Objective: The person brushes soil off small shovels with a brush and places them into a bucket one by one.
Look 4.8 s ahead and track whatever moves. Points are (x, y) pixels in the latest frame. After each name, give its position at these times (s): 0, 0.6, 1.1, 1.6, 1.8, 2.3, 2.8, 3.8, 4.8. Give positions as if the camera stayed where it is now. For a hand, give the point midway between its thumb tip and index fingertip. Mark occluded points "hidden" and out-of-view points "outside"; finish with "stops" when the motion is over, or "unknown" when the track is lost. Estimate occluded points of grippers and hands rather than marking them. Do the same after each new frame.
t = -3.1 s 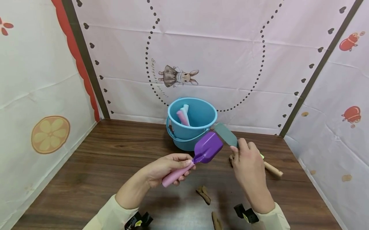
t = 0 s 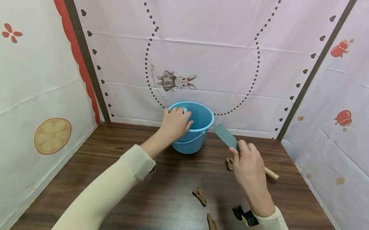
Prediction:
green shovel with wooden handle: (268, 171) (268, 171) (268, 171) (268, 171) (268, 171) (258, 162) (250, 162) (183, 158) (180, 150)
gray-green brush: (232, 142) (229, 144) (229, 143) (241, 139) (252, 138) (274, 143) (272, 141) (253, 141) (200, 153)
brown clump of soil: (246, 154) (246, 154) (246, 154) (246, 154) (246, 154) (246, 154) (256, 159) (197, 152) (199, 142)
left hand: (184, 120) (189, 152) (192, 154) (230, 166) (251, 170) (263, 171) (247, 168) (173, 163) (171, 149)
right hand: (225, 148) (223, 150) (223, 149) (234, 145) (246, 142) (267, 146) (264, 146) (247, 146) (197, 160)

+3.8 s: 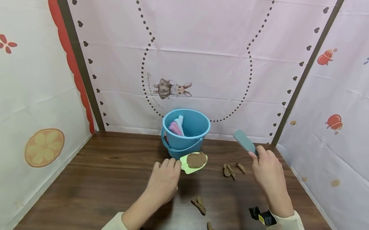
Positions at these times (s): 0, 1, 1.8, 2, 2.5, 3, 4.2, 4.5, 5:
green shovel with wooden handle: (182, 165) (180, 157) (178, 158) (178, 158) (178, 161) (177, 161) (177, 161) (178, 159) (177, 156)
gray-green brush: (250, 147) (198, 160) (203, 156) (206, 154) (197, 160) (213, 149) (214, 150) (197, 160) (215, 149)
brown clump of soil: (196, 160) (198, 149) (197, 144) (193, 151) (196, 150) hidden (214, 196) stops
left hand: (171, 172) (169, 158) (170, 160) (170, 160) (171, 164) (170, 164) (172, 161) (172, 160) (172, 158)
right hand: (244, 152) (195, 167) (198, 162) (202, 158) (193, 165) (207, 155) (208, 157) (196, 164) (209, 156)

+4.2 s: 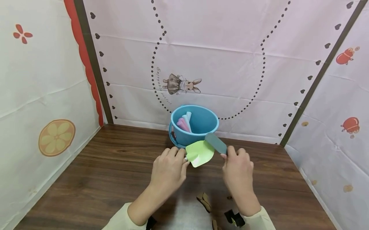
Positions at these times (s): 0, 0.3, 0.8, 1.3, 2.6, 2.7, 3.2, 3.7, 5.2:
green shovel with wooden handle: (188, 157) (188, 155) (188, 152) (188, 154) (186, 151) (186, 151) (186, 150) (192, 158) (195, 160)
gray-green brush: (222, 148) (205, 157) (224, 147) (224, 148) (230, 145) (230, 145) (228, 145) (225, 146) (224, 146)
left hand: (179, 157) (179, 156) (180, 154) (179, 153) (178, 151) (178, 151) (178, 151) (184, 158) (186, 162)
right hand: (215, 154) (203, 161) (217, 154) (218, 153) (225, 152) (225, 152) (223, 152) (219, 152) (216, 152)

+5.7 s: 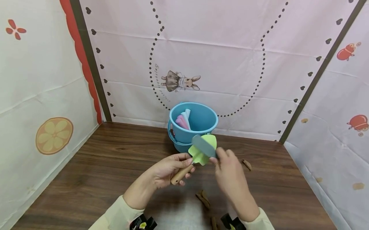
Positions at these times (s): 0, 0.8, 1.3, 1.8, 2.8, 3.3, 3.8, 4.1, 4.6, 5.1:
green shovel with wooden handle: (194, 160) (194, 160) (193, 160) (194, 159) (186, 165) (177, 177) (176, 178) (175, 177) (175, 162) (186, 119)
gray-green brush: (210, 151) (225, 144) (211, 151) (230, 141) (230, 142) (230, 142) (230, 142) (230, 142) (234, 140) (238, 139)
left hand: (186, 161) (185, 161) (184, 161) (186, 161) (180, 168) (167, 174) (171, 174) (165, 176) (165, 161) (176, 120)
right hand: (205, 157) (216, 150) (205, 156) (224, 147) (224, 148) (224, 148) (224, 148) (224, 148) (228, 147) (230, 147)

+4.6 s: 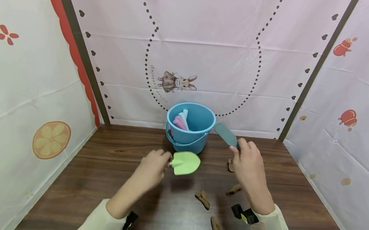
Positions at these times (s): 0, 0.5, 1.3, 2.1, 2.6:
green shovel with wooden handle: (173, 164) (183, 120) (188, 125) stops
left hand: (163, 162) (173, 120) (181, 120) (161, 130) (153, 139)

